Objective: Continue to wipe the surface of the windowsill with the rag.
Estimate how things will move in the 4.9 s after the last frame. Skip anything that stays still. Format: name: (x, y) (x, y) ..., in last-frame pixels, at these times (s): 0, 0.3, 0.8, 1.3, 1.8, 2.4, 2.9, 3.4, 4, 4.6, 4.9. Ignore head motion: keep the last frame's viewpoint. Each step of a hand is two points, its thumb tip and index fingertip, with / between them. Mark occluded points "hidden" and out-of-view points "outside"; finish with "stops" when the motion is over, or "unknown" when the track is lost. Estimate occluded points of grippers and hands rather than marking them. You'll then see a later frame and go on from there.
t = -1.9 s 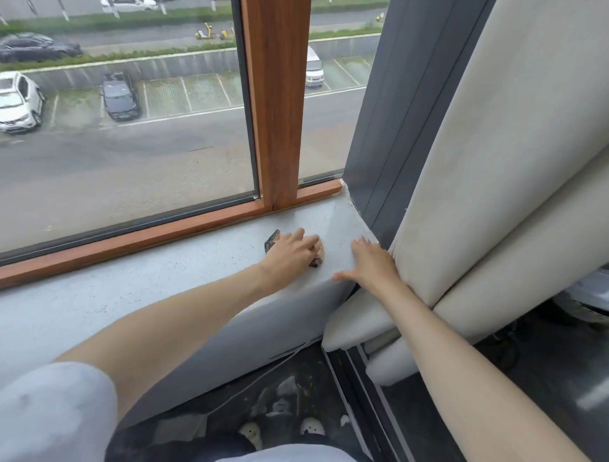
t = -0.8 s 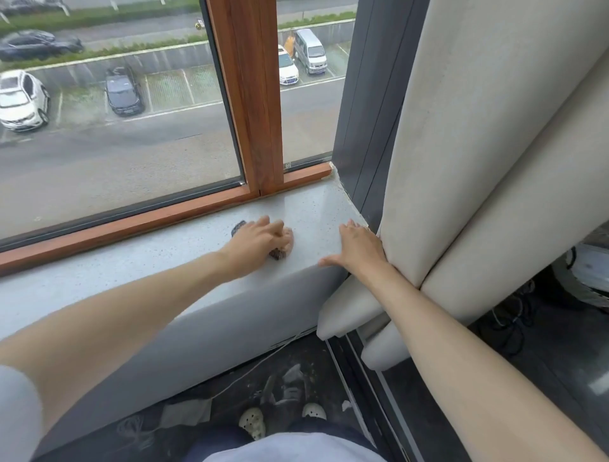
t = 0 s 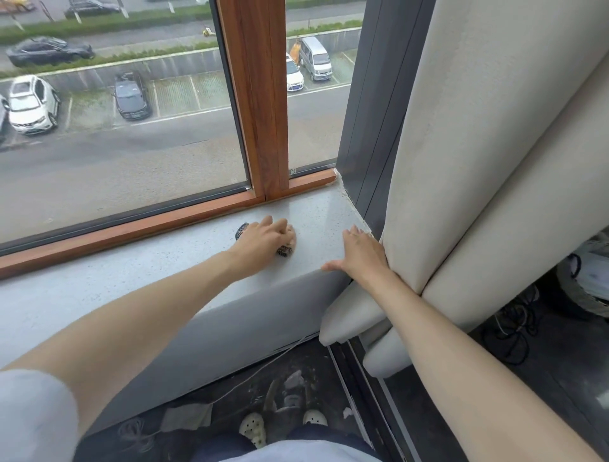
small patterned rag: (268, 238) (279, 257) (242, 248) (248, 251) (277, 277) (327, 241) (333, 231) (345, 243) (328, 222) (316, 203) (319, 199)
beige curtain: (490, 171) (490, 171) (490, 171) (490, 171) (490, 171) (537, 154) (590, 173) (565, 180) (557, 167) (550, 181) (548, 182)
left hand: (267, 240)/(288, 233) (281, 266)/(304, 253) (245, 246)/(256, 234) (249, 253)/(264, 235) (260, 294)/(294, 276) (318, 254)/(344, 243) (335, 238)/(356, 219) (337, 255)/(365, 244) (319, 227)/(340, 223) (317, 214)/(329, 203) (323, 202)/(339, 189)
right hand: (319, 263)/(346, 238) (320, 262)/(349, 236) (318, 262)/(347, 238) (320, 262)/(347, 244) (322, 260)/(348, 243) (379, 260)/(378, 261) (380, 250)/(401, 256) (382, 265)/(387, 264) (357, 247)/(376, 254) stops

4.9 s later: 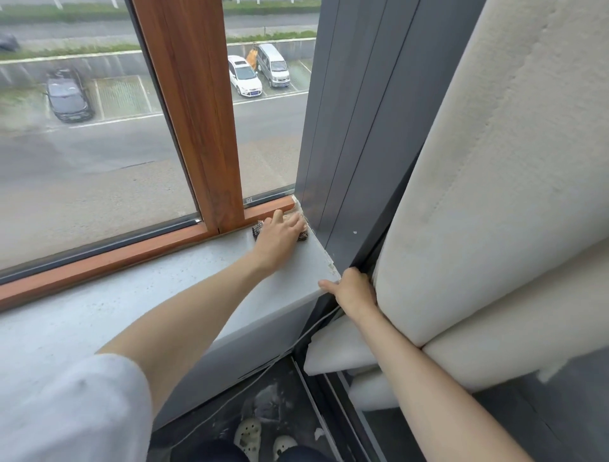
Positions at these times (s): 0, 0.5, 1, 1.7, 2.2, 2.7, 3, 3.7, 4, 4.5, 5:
small patterned rag: (282, 229) (274, 247) (239, 241) (231, 267) (184, 271) (211, 267) (109, 293) (42, 307) (169, 261) (159, 264) (186, 292)
beige curtain: (500, 219) (496, 207) (484, 214) (459, 206) (443, 210) (425, 183) (372, 208) stops
left hand: (286, 232)/(302, 217) (258, 259)/(286, 243) (232, 250)/(255, 231) (210, 271)/(249, 253) (184, 276)/(204, 248) (210, 272)/(233, 252) (91, 312)/(126, 274) (35, 309)/(55, 287) (176, 256)/(181, 241) (137, 275)/(171, 247) (158, 305)/(198, 286)
right hand: (320, 279)/(344, 288) (322, 275)/(341, 282) (321, 276)/(342, 284) (312, 278)/(335, 285) (306, 280)/(325, 289) (286, 286)/(289, 296) (240, 295)/(260, 274) (212, 307)/(239, 266) (215, 300)/(241, 260) (221, 296)/(249, 250) (258, 272)/(257, 266)

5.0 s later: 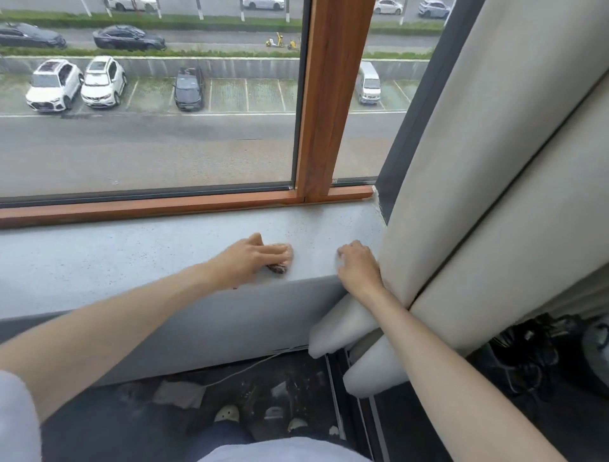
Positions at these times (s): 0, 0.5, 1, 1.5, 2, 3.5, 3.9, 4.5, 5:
small patterned rag: (277, 261) (297, 271) (302, 264) (364, 246) (205, 253) (196, 234) (193, 227) (227, 225) (230, 222)
beige curtain: (500, 195) (535, 198) (532, 208) (568, 237) (399, 239) stops
left hand: (252, 266)/(288, 258) (265, 274)/(306, 271) (269, 263)/(312, 262) (357, 256)/(384, 239) (204, 262)/(213, 235) (190, 241)/(216, 228) (191, 232)/(210, 213) (202, 225)/(239, 216) (212, 218)/(242, 209)
right hand: (342, 261)/(341, 256) (383, 259)/(387, 274) (394, 263)/(389, 260) (408, 281)/(401, 276) (321, 244)/(319, 234) (249, 249)/(267, 217) (250, 250)/(269, 217) (254, 252)/(272, 218) (247, 259)/(267, 224)

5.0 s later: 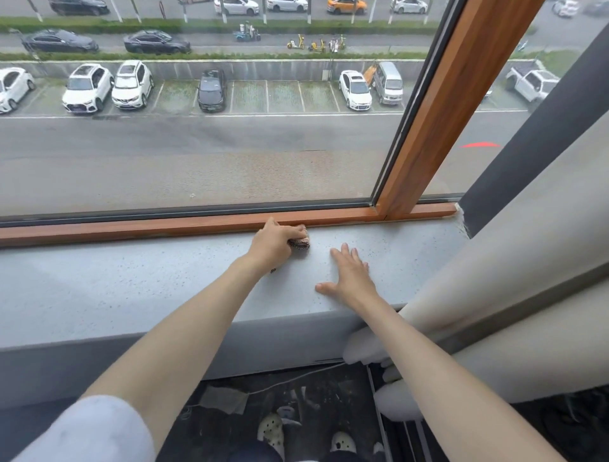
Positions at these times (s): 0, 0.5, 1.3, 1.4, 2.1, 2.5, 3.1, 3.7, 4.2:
small patterned rag: (296, 242) (339, 290) (345, 252) (379, 272) (209, 312) (242, 309) (112, 291) (43, 284) (21, 277)
beige curtain: (528, 281) (528, 281) outside outside (313, 383) stops
left hand: (279, 239)/(307, 228) (326, 298)/(357, 289) (347, 261)/(367, 241) (371, 284)/(397, 268) (190, 340)/(208, 304) (214, 332)/(247, 303) (80, 308)/(120, 288) (11, 312)/(49, 269) outside/(31, 260)
right hand: (315, 283)/(333, 245) (406, 293)/(402, 288) (481, 371)/(467, 368) (483, 375)/(468, 372) (386, 336)/(379, 318) (310, 299)/(306, 281) (211, 268)/(220, 255) (205, 268)/(211, 256) (195, 285)/(187, 275)

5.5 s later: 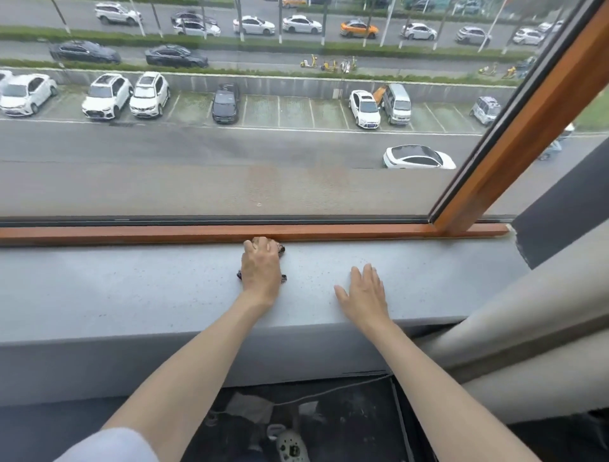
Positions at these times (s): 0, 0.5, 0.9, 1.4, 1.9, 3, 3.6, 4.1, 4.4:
small patterned rag: (264, 259) (326, 266) (212, 267) (326, 236) (422, 275) (343, 237) (165, 245) (138, 271) (68, 290)
left hand: (266, 260)/(271, 244) (304, 277)/(327, 251) (204, 276)/(215, 255) (315, 242)/(330, 225) (409, 264)/(426, 269) (338, 243)/(354, 231) (147, 265)/(170, 243) (122, 281)/(143, 258) (48, 294)/(79, 272)
right hand: (341, 284)/(357, 265) (360, 284)/(371, 268) (299, 277)/(312, 253) (397, 277)/(408, 264) (437, 294)/(435, 281) (380, 272)/(383, 258) (238, 255)/(237, 241) (202, 279)/(206, 248) (201, 285)/(201, 251)

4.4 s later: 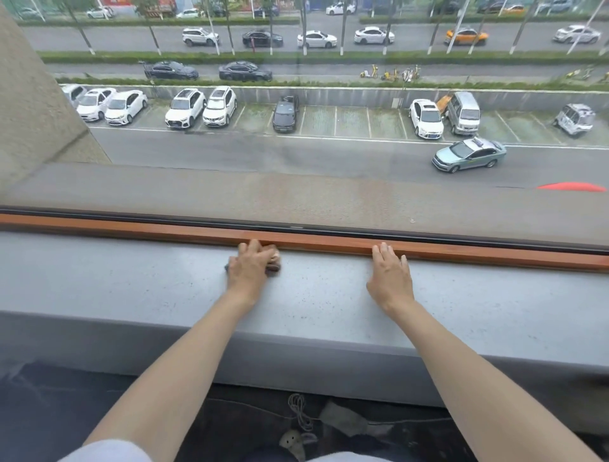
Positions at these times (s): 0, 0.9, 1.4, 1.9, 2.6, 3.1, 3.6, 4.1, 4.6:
small patterned rag: (265, 262) (300, 290) (337, 307) (343, 300) (373, 259) (422, 288) (418, 280) (501, 279) (428, 316)
left hand: (253, 264)/(272, 248) (286, 301)/(301, 279) (326, 334)/(334, 306) (332, 314)/(341, 289) (360, 264)/(373, 242) (396, 296)/(428, 279) (392, 274)/(427, 265) (494, 281)/(504, 266) (402, 341)/(426, 314)
right hand: (383, 271)/(379, 239) (376, 258)/(374, 235) (380, 286)/(376, 267) (394, 305)/(390, 281) (445, 302)/(435, 280) (469, 302)/(465, 280) (524, 308)/(517, 309) (564, 330)/(551, 302) (459, 317)/(460, 292)

